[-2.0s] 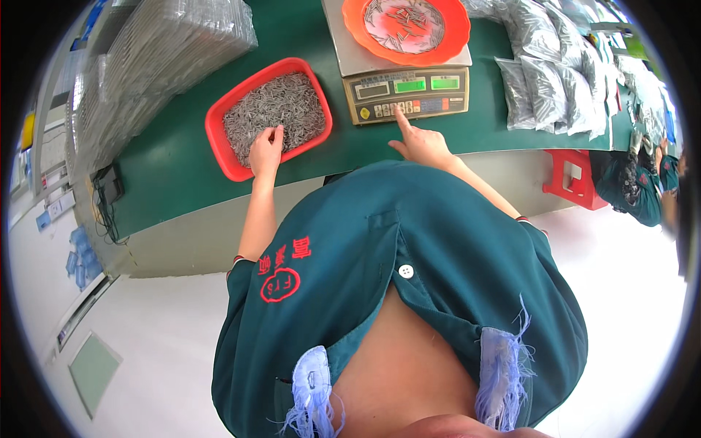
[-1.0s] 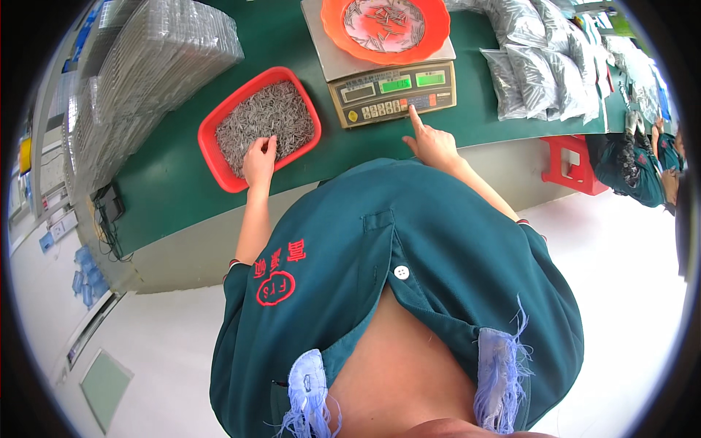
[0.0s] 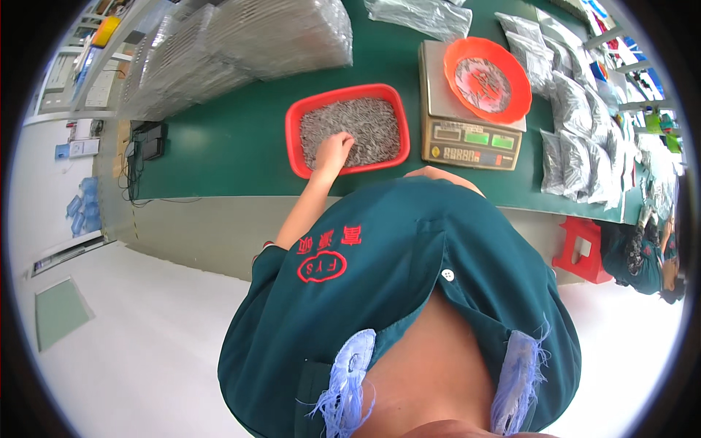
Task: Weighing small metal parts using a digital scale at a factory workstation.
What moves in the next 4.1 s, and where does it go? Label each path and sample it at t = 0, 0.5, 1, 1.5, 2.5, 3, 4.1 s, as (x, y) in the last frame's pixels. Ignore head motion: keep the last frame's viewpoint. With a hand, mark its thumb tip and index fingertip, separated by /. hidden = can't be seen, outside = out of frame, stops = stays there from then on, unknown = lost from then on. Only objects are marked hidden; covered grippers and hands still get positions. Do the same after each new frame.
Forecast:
left hand: (352, 140)/(350, 140) (348, 150)/(348, 147) (352, 152)/(351, 150) (348, 150)/(345, 137) (349, 133)/(348, 130) (356, 128)/(356, 125) (362, 153)/(362, 150)
right hand: (406, 185)/(398, 177) (396, 138)/(416, 112) (409, 134)/(418, 134) (401, 158)/(405, 151) (373, 147)/(369, 143) (384, 137)/(373, 141) (397, 105)/(374, 106)

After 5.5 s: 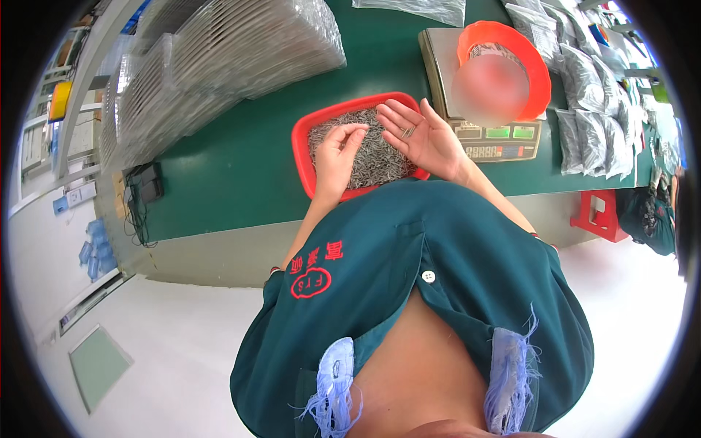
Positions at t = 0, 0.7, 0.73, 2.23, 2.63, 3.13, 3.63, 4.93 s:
small bunch of metal pins: (406, 131) (406, 128) (407, 128) (407, 132) (404, 121) (407, 122) (416, 113) (398, 115)
left hand: (365, 131)/(367, 128) (371, 131)/(367, 122) (371, 131)/(367, 123) (386, 171)/(379, 155) (387, 173)/(382, 164) (381, 167)/(381, 164) (377, 162)/(375, 160) (379, 135)/(377, 132)
right hand: (426, 99)/(386, 105) (428, 96)/(388, 101) (428, 96)/(388, 100) (426, 105)/(390, 111) (434, 99)/(393, 105) (437, 100)/(395, 103) (450, 96)/(407, 95) (416, 87)/(383, 100)

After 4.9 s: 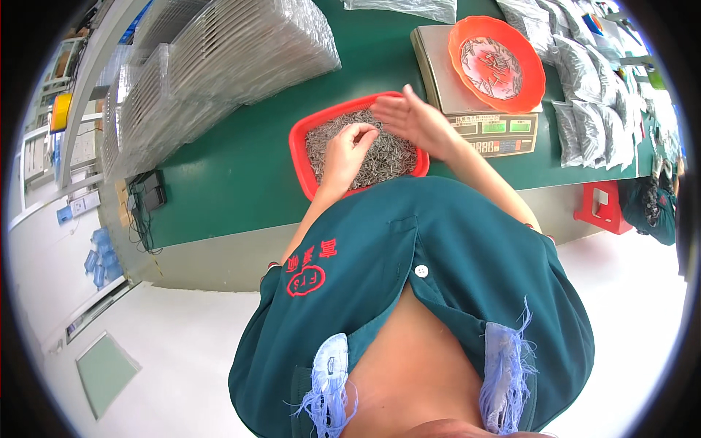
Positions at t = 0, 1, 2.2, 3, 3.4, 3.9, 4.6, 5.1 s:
small bunch of metal pins: (392, 114) (406, 125) (497, 68) hidden hidden hidden hidden hidden
small bunch of metal pins: hidden hidden hidden (358, 119) (406, 121) (404, 124) (499, 63) hidden
left hand: (375, 135)/(373, 132) (371, 148)/(366, 147) (373, 162)/(369, 160) (365, 129)/(361, 123) (371, 151)/(366, 149) (381, 125)/(379, 113) (377, 169)/(375, 166) (384, 136)/(382, 129)
right hand: (408, 85)/(377, 100) (421, 103)/(395, 106) (510, 53)/(493, 53) (418, 100)/(386, 107) (427, 99)/(394, 105) (423, 100)/(391, 106) (529, 56)/(497, 42) (447, 66)/(421, 69)

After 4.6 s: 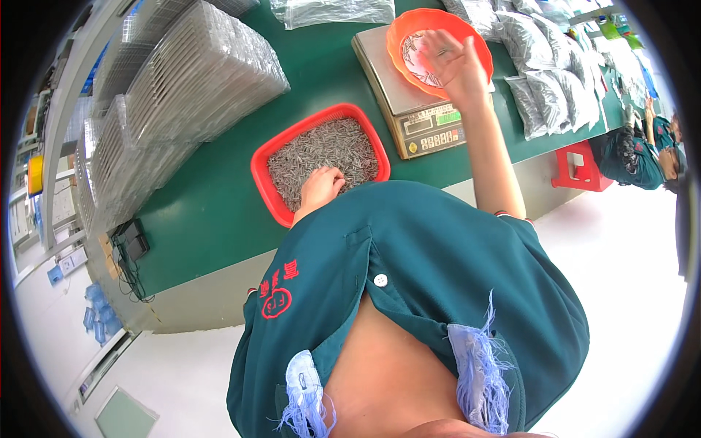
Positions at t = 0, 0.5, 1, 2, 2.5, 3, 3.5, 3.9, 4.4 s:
small bunch of metal pins: hidden (335, 141) (368, 121) (357, 132) (436, 59) hidden hidden hidden hidden
small bunch of metal pins: hidden hidden hidden hidden hidden hidden (316, 130) (365, 123) (355, 131)
left hand: (342, 182)/(339, 179) (339, 149)/(337, 142) (345, 159)/(341, 152) (333, 135)/(328, 123) (346, 180)/(343, 174) (333, 166)/(329, 164) (321, 135)/(318, 131) (340, 166)/(339, 160) (341, 135)/(335, 119)
right hand: (471, 38)/(435, 32) (389, 68)/(365, 75) (375, 100)/(352, 108) (366, 104)/(339, 119) (465, 43)/(427, 40) (446, 33)/(431, 32) (360, 106)/(335, 118) (375, 100)/(348, 109) (365, 105)/(339, 118)

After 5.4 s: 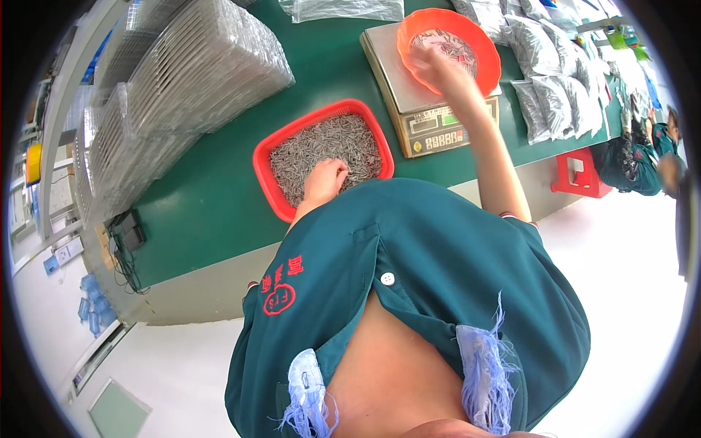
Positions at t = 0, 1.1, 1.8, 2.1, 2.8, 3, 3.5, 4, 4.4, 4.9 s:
small bunch of metal pins: hidden (364, 128) (359, 125) (361, 121) (449, 56) hidden hidden hidden hidden hidden
left hand: (345, 174)/(343, 170) (338, 150)/(336, 147) (335, 162)/(327, 153) (350, 176)/(344, 168) (341, 168)/(340, 165) (330, 164)/(328, 162) (263, 178)/(244, 173) (307, 149)/(299, 134) (318, 142)/(320, 133) (289, 172)/(284, 158)
right hand: (433, 52)/(415, 52) (374, 106)/(350, 114) (372, 102)/(346, 113) (375, 97)/(347, 110) (454, 40)/(445, 39) (401, 80)/(386, 80) (379, 165)/(394, 157) (347, 146)/(355, 128) (347, 130)/(337, 132) (354, 158)/(352, 145)

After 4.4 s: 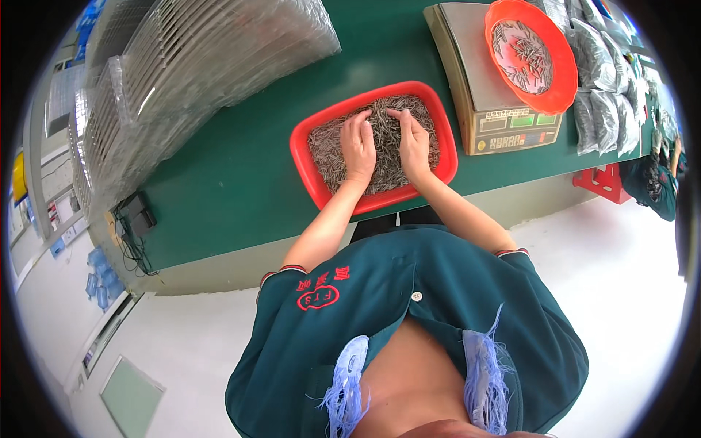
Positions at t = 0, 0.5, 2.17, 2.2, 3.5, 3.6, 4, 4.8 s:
red rectangular plastic basket: (373, 147) (373, 147) (502, 79) (502, 79) (489, 94) (476, 94) (440, 109) (361, 163)
left hand: (367, 123)/(369, 112) (332, 157)/(327, 140) outside outside (346, 14)/(345, 26) (327, 32)/(330, 41) (288, 87)/(288, 105) (289, 183)/(284, 184)
right hand: (403, 113)/(387, 113) (413, 150)/(410, 133) (542, 86)/(520, 79) (540, 86)/(518, 79) (555, 90)/(526, 88) (545, 91)/(525, 97) (526, 115)/(509, 109) (425, 156)/(431, 132)

